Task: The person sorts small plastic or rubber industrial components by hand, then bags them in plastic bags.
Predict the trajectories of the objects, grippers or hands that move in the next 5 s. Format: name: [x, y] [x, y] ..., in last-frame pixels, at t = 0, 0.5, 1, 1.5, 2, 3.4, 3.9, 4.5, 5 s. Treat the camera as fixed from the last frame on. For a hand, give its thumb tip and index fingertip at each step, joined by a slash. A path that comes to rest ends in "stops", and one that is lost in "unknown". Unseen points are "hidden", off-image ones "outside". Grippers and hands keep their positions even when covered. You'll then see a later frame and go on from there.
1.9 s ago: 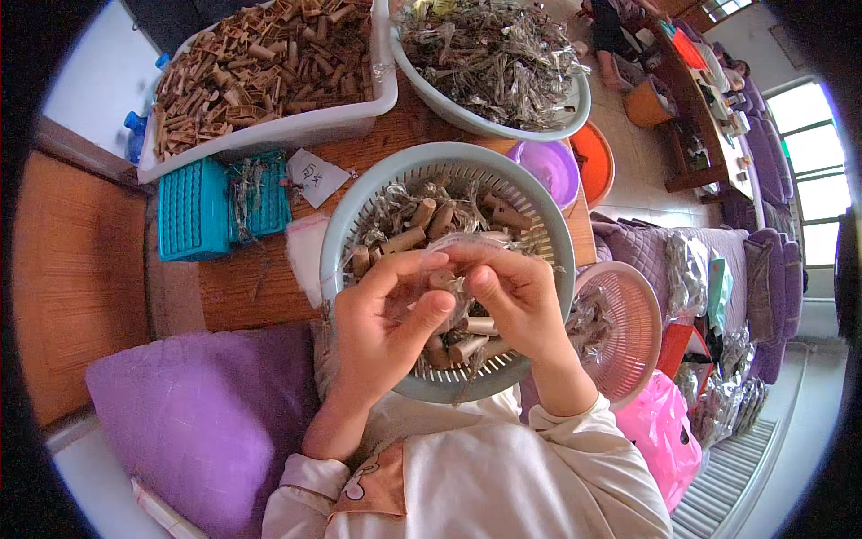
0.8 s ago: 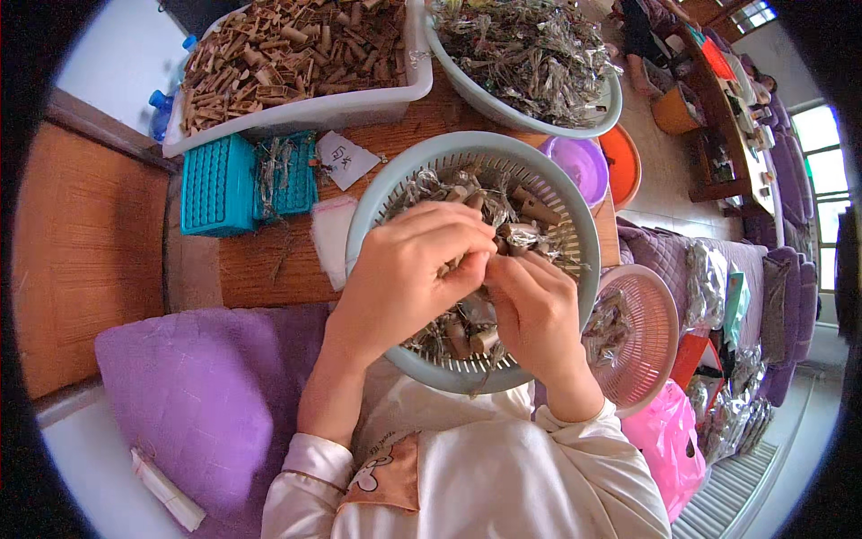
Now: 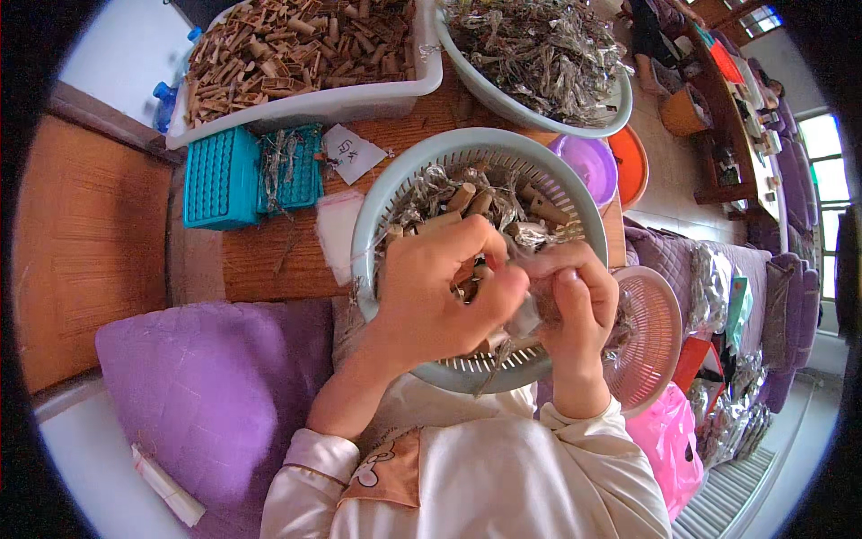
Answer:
clear zip bag with brown component: [531, 296] [591, 307] hidden hidden hidden hidden hidden hidden hidden
clear zip bag: hidden hidden [340, 218] [342, 234] [267, 229] [366, 271] [414, 272] [553, 308] [404, 215]
brown cylindrical component with wires: hidden hidden hidden [681, 220] [607, 196] hidden hidden hidden hidden
brown cylindrical component with wires: hidden hidden hidden hidden hidden hidden [534, 133] [493, 166] [477, 234]
left hand: [501, 268]/[489, 271] [462, 285]/[463, 276] [342, 239]/[320, 243] [320, 243]/[310, 237] [280, 250]/[286, 244] [378, 303]/[393, 301] [398, 302]/[411, 256] [516, 317]/[513, 276] [418, 249]/[422, 243]
right hand: [563, 272]/[531, 268] [621, 269]/[617, 285] [601, 284]/[608, 245] [648, 233]/[647, 211] [617, 216]/[607, 194] [479, 200]/[472, 191] [553, 149]/[548, 129] [513, 181]/[506, 156] [492, 245]/[469, 220]

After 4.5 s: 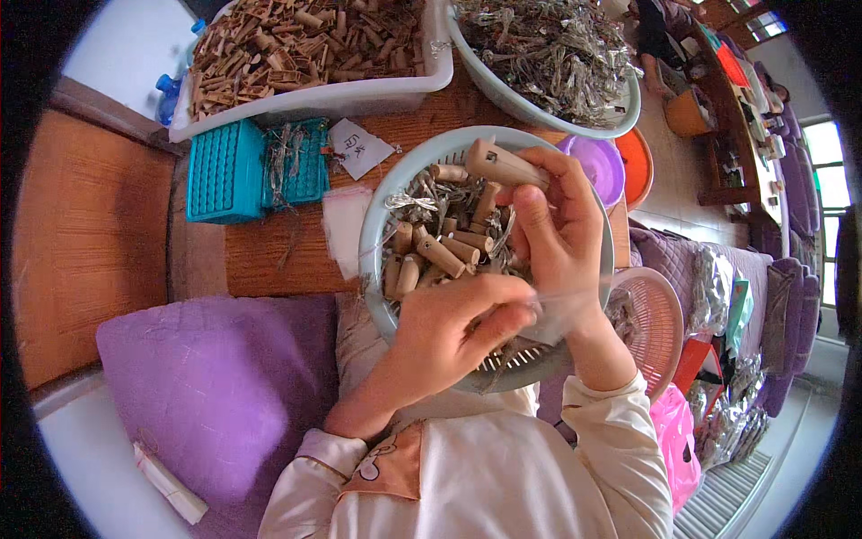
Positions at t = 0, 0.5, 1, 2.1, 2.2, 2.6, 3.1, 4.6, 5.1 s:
clear zip bag: [563, 310] [416, 213] [480, 244] [493, 264] [499, 264] [501, 286] [509, 271] [488, 275] [507, 246]
brown cylindrical component with wires: [506, 166] [488, 234] [608, 215] [539, 233] [546, 232] [513, 258] [499, 268] [470, 283] hidden
left hand: [526, 318]/[524, 277] [430, 248]/[434, 242] [448, 252]/[453, 244] [467, 287]/[462, 248] [464, 286]/[462, 242] [495, 301]/[492, 251] [497, 301]/[488, 249] [496, 309]/[476, 255] [491, 270]/[500, 245]
right hand: [527, 182]/[520, 156] [503, 245]/[480, 219] [596, 237]/[615, 200] [550, 257]/[547, 206] [558, 256]/[553, 211] [537, 266]/[527, 229] [547, 252]/[544, 223] [512, 259]/[493, 257] [509, 252]/[496, 241]

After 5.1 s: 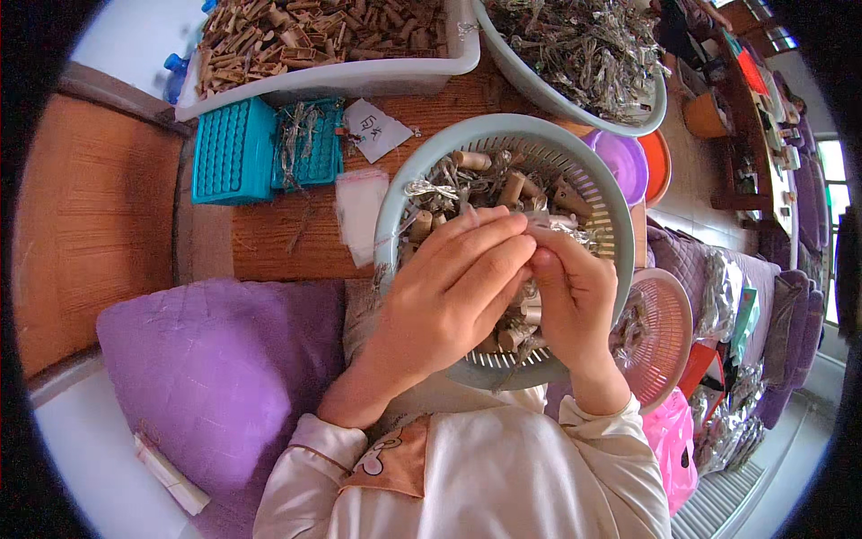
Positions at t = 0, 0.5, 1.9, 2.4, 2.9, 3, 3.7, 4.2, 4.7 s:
clear zip bag: [531, 243] [538, 228] [560, 255] [592, 309] [627, 341] [627, 341] hidden hidden hidden
brown cylindrical component with wires: hidden hidden [548, 263] [582, 312] hidden hidden hidden hidden hidden
clear zip bag: hidden hidden hidden hidden [359, 212] [359, 212] [362, 215] [512, 292] [511, 244]
brown cylindrical component with wires: hidden hidden hidden hidden hidden hidden [456, 265] [633, 164] [576, 159]
left hand: [515, 268]/[529, 243] [512, 234]/[538, 211] [524, 205]/[521, 202] [539, 265]/[555, 246] [325, 203]/[315, 218] [340, 208]/[324, 217] [331, 215]/[325, 214] [471, 308]/[483, 244] [500, 252]/[504, 241]
right hand: [534, 250]/[521, 237] [535, 247]/[533, 217] [604, 220]/[573, 193] [642, 244]/[620, 266] [668, 311]/[679, 300] [656, 333]/[665, 312] [474, 283]/[480, 247] [652, 186]/[606, 154] [589, 193]/[558, 165]

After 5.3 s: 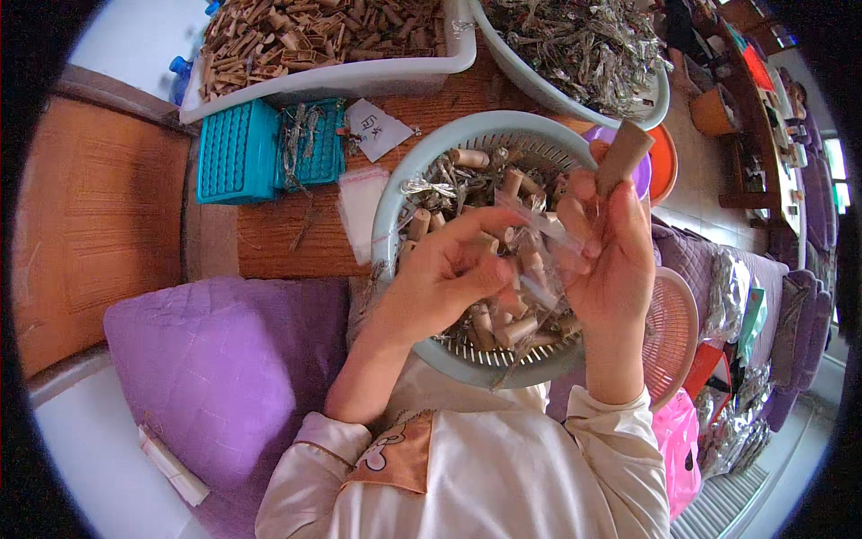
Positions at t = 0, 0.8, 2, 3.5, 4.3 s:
clear zip bag: [536, 256] [460, 227] [508, 240] [529, 246] [542, 232]
brown cylindrical component with wires: [621, 158] [555, 202] [564, 227] [526, 274] hidden
left hand: [513, 267]/[519, 223] [423, 221]/[411, 213] [507, 275]/[484, 218] [530, 275]/[506, 204] [517, 226]/[527, 209]
right hand: [642, 192]/[603, 147] [546, 239]/[523, 206] [599, 237]/[607, 206] [559, 244]/[524, 204] [533, 258]/[521, 217]

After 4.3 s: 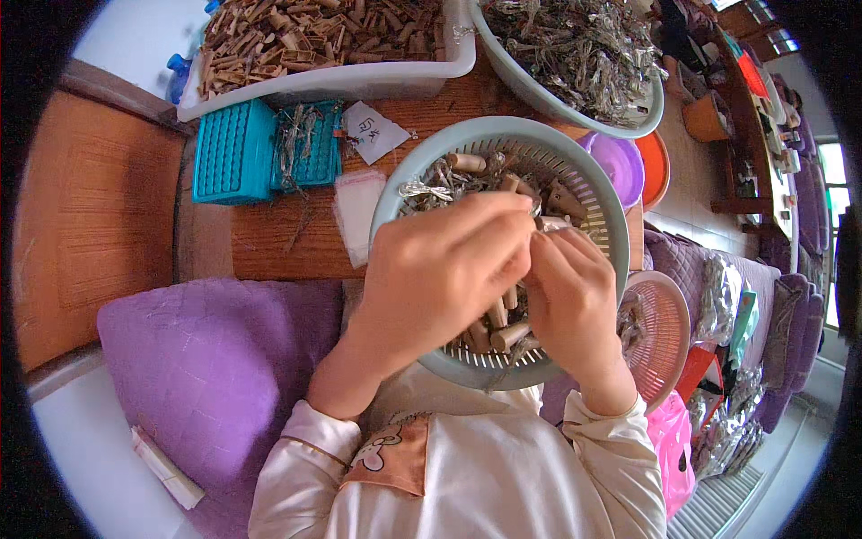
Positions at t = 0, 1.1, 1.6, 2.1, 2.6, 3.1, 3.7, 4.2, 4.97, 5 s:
clear zip bag: [536, 236] [647, 302] hidden hidden hidden hidden hidden hidden hidden hidden
clear zip bag: [360, 213] [360, 213] [360, 213] [341, 218] [238, 258] [216, 306] [372, 316] [482, 294] [501, 259] [498, 266]
brown cylindrical component with wires: hidden hidden hidden [688, 260] [636, 209] [644, 280] [557, 228] hidden hidden hidden
left hand: [511, 230]/[521, 214] [417, 240]/[416, 238] [352, 218]/[331, 222] [320, 221]/[315, 220] [291, 240]/[295, 233] [295, 262]/[308, 250] [315, 258]/[326, 248] [364, 302]/[389, 256] [488, 285]/[537, 271] [479, 280]/[528, 265]
right hand: [526, 262]/[515, 221] [690, 280]/[662, 294] [562, 299]/[572, 267] [681, 285]/[662, 243] [627, 234]/[617, 203] [599, 244]/[603, 216] [610, 264]/[612, 205] [601, 360]/[610, 338] [640, 360]/[613, 319] [629, 360]/[607, 321]

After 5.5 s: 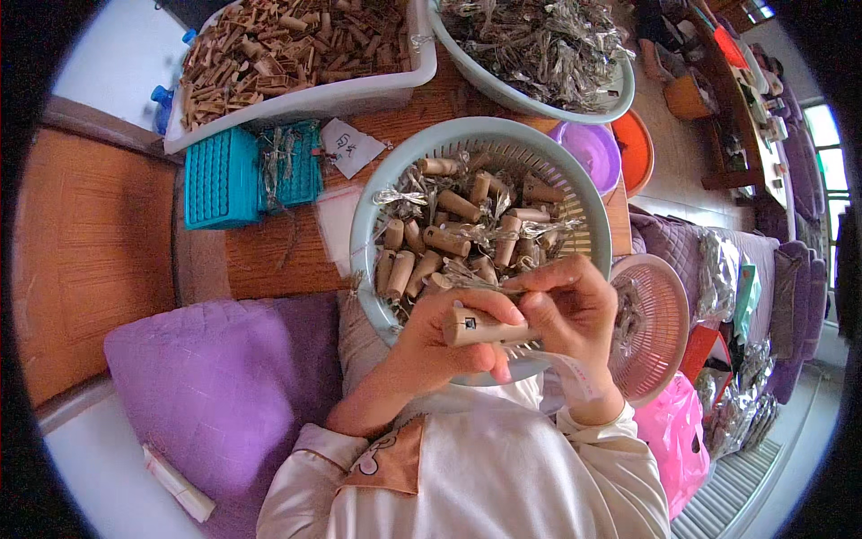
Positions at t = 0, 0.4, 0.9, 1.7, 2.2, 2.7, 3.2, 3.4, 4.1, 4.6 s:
clear zip bag: [563, 375] [541, 329] [491, 269] [491, 284] [470, 282] [450, 252] [462, 266] [460, 273] [449, 259] [456, 260]
brown cylindrical component with wires: [482, 326] [471, 303] [619, 248] [520, 265] [500, 272] [469, 254] [487, 271] [480, 284] [458, 268] [459, 267]
left hand: [490, 363]/[509, 316] [496, 336]/[505, 291] [468, 305]/[428, 220] [486, 314]/[465, 241] [493, 297]/[479, 252] [478, 271]/[460, 212] [475, 285]/[463, 223] [476, 298]/[468, 235] [471, 271]/[450, 216] [441, 237]/[437, 238]
right hand: [537, 290]/[537, 280] [505, 296]/[485, 264] [647, 244]/[637, 232] [536, 257]/[526, 242] [518, 247]/[499, 228] [485, 249]/[476, 210] [515, 285]/[476, 217] [505, 277]/[479, 235] [474, 250]/[473, 226] [475, 213]/[475, 198]

